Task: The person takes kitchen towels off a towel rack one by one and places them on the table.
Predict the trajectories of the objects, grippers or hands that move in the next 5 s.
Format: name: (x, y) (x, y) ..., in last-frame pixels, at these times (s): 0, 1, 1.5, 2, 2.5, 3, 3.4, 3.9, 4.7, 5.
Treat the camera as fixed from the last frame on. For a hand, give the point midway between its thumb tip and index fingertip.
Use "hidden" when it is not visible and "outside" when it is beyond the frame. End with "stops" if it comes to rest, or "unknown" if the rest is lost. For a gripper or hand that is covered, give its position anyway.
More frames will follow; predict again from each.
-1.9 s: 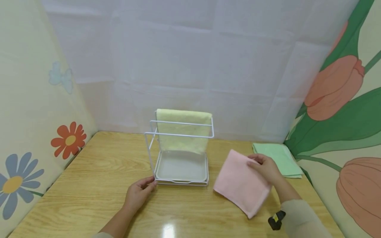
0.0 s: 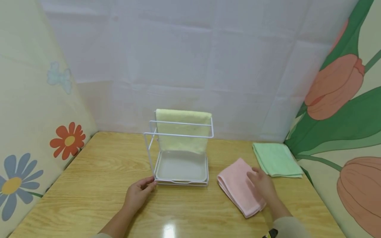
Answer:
pink towel: (243, 187) (242, 181) (242, 178) (243, 176) (241, 176) (234, 170) (236, 163) (236, 161) (236, 156) (236, 153)
right hand: (237, 169) (223, 179) (222, 179) (217, 175) (207, 182) (205, 182) (209, 174) (209, 172) unknown

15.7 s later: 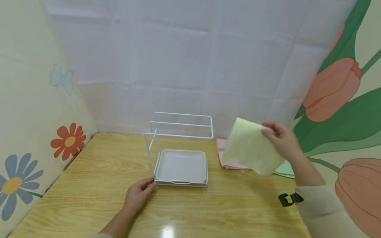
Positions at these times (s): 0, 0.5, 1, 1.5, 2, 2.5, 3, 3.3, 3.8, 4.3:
yellow towel: (254, 146) (253, 161) (249, 176) (247, 187) (245, 194) (246, 194) (248, 196) stops
right hand: (248, 127) (245, 143) (241, 157) (240, 167) (235, 171) (237, 167) (241, 170) (242, 171) (243, 172) (240, 178)

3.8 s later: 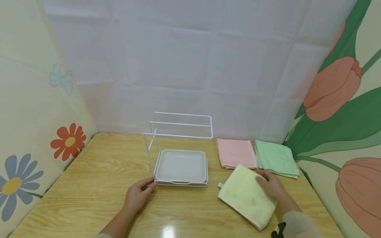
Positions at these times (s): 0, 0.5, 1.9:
right hand: (243, 172) (240, 178) (228, 185)

